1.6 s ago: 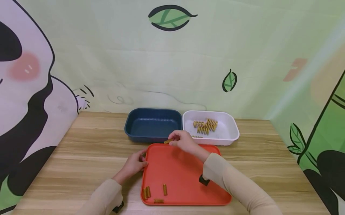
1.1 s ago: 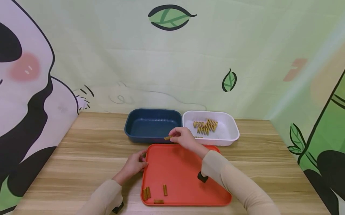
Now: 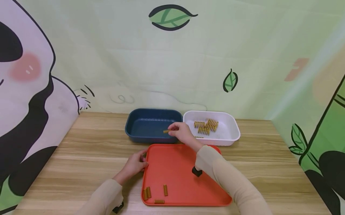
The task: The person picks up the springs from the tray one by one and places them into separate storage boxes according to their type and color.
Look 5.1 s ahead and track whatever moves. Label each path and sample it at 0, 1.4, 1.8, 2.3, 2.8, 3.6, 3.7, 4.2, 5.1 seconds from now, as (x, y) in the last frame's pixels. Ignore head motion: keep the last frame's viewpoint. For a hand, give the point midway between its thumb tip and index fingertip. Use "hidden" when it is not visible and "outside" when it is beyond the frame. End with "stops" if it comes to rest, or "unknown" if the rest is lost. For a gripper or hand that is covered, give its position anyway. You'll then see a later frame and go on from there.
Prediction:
yellow-brown coil spring: (167, 131) (162, 127) (161, 126) (160, 128) (161, 130) (161, 133) stops
right hand: (166, 129) (162, 125) (161, 124) (161, 124) (161, 127) stops

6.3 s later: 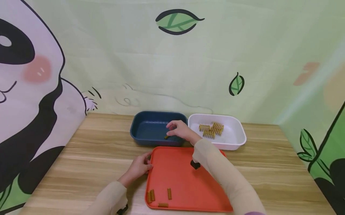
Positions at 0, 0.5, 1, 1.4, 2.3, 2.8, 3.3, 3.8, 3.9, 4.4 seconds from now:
right hand: (166, 129) (167, 132) (166, 141) (166, 145) (167, 157) (166, 166) (166, 173) (166, 179) (166, 181) (166, 184)

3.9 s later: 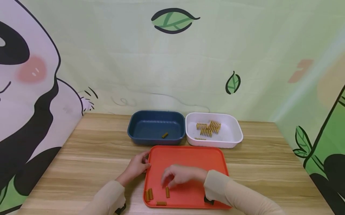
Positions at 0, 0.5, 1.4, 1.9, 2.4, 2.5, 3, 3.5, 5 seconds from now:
yellow-brown coil spring: (168, 192) (168, 192) (167, 191) (167, 191) (166, 189) (166, 187) (166, 186) (167, 182) (167, 162)
right hand: (163, 180) (164, 183) (167, 182) (168, 182) (168, 180) (168, 179) (167, 178) (167, 174) (168, 158)

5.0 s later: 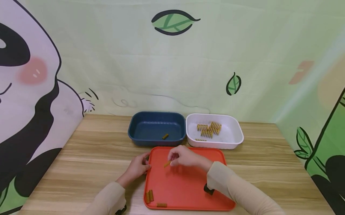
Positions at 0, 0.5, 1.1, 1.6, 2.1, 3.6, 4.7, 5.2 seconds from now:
yellow-brown coil spring: (168, 164) (168, 157) (168, 148) (167, 143) (168, 139) (163, 131) stops
right hand: (168, 159) (168, 153) (169, 145) (168, 140) (168, 136) (164, 129) stops

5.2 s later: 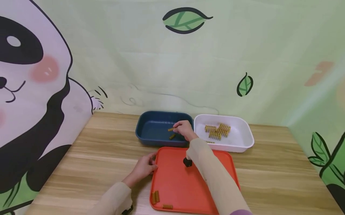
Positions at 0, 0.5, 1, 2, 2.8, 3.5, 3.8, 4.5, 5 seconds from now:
yellow-brown coil spring: (171, 130) (171, 131) (170, 135) stops
right hand: (171, 127) (171, 129) (169, 131) (169, 131) (167, 129) (165, 132) (164, 134) (164, 141) (165, 148)

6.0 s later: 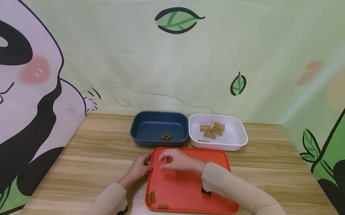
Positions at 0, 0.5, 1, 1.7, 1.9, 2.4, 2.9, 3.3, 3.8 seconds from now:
right hand: (159, 160) (159, 165) (159, 172) (161, 181) (162, 183) (162, 188) (163, 192) (163, 194) (164, 198)

